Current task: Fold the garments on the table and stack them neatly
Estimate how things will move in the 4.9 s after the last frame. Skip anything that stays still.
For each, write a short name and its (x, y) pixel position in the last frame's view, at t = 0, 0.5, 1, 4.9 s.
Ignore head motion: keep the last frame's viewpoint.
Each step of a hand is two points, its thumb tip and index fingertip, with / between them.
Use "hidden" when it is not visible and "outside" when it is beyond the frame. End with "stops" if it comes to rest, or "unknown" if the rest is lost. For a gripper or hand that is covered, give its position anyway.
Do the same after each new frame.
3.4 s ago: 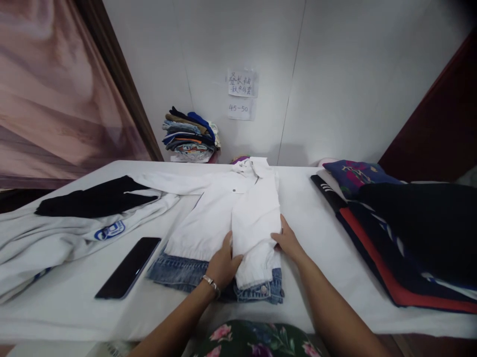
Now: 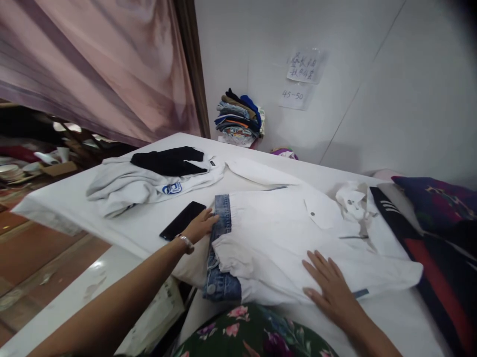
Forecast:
white jacket with denim hem: (291, 243) (278, 235) (259, 214) (266, 229)
left hand: (218, 217)/(215, 210) (229, 207)/(225, 191) (215, 182)/(212, 177) (230, 212)/(233, 212)
right hand: (310, 289)/(304, 262) (293, 299)/(282, 270) (237, 256)/(234, 236) unknown

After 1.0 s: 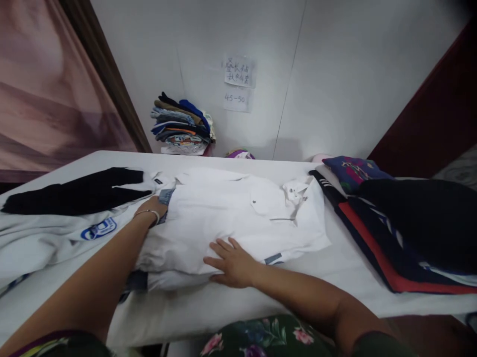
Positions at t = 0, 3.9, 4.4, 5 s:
white jacket with denim hem: (227, 223) (235, 237) (239, 235) (233, 243)
left hand: (166, 204)/(160, 199) (192, 234)/(195, 232) (187, 227)/(186, 228) (151, 201)/(173, 213)

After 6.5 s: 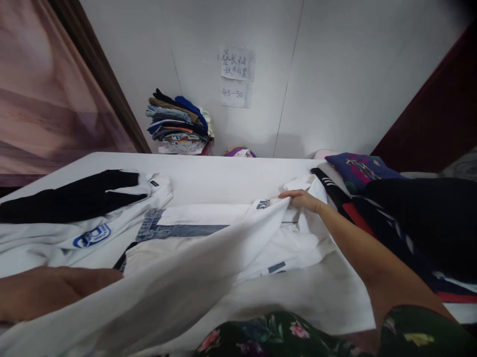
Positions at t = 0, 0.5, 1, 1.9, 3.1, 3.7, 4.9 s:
white jacket with denim hem: (227, 243) (222, 242) (224, 246) (229, 243) (246, 239) (230, 239) hidden
right hand: (290, 202)/(280, 198) (302, 213)/(299, 215) (291, 210)/(289, 212) (280, 197)/(285, 201) (277, 208)/(275, 205) (269, 223)/(270, 211) unknown

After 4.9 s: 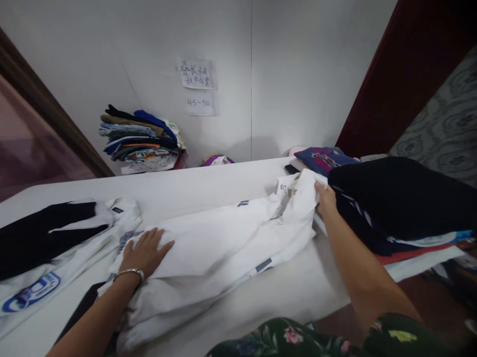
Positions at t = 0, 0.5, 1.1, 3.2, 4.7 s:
left hand: (168, 243)/(163, 231) (169, 242)/(163, 231) (170, 242)/(164, 231) (199, 235)/(196, 246) (229, 247)/(227, 229)

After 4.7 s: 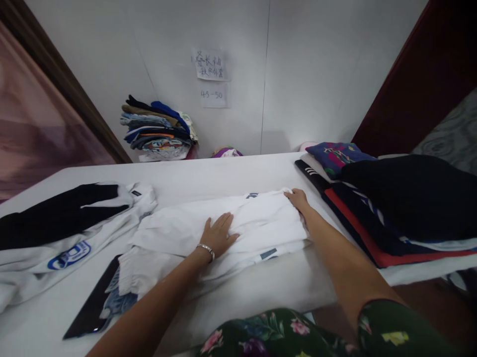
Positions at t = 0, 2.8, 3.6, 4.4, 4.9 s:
white jacket with denim hem: (220, 240) (265, 228) (269, 230) (266, 235) (265, 238)
left hand: (236, 235)/(235, 218) (188, 222)/(180, 219) (167, 254)/(160, 265) (166, 277)/(155, 289) (149, 271)/(152, 265)
right hand: (284, 192)/(286, 197) (321, 211)/(326, 201) (263, 237)/(257, 224) (250, 268)/(238, 263) (242, 279)/(234, 265)

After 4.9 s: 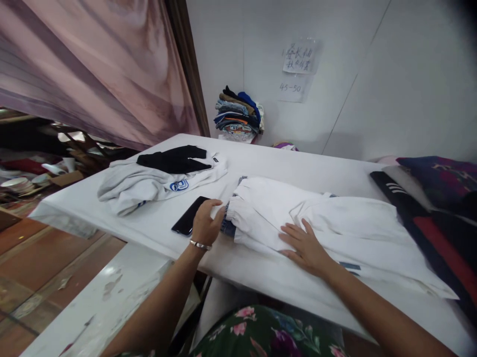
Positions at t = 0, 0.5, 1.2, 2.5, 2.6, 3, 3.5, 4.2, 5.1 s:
white jacket with denim hem: (317, 228) (319, 227) (315, 227) (288, 220) (287, 219) (291, 213) (287, 213) (281, 214) (278, 220)
left hand: (223, 208)/(223, 205) (244, 221)/(244, 217) (234, 195)/(234, 194) unknown
right hand: (284, 252)/(278, 237) (257, 217)/(256, 212) (277, 194)/(274, 201) (303, 217)/(306, 205) (302, 216)/(306, 204) (314, 229)/(311, 216) (402, 270)/(403, 259) (333, 196)/(333, 190) (352, 197)/(353, 196)

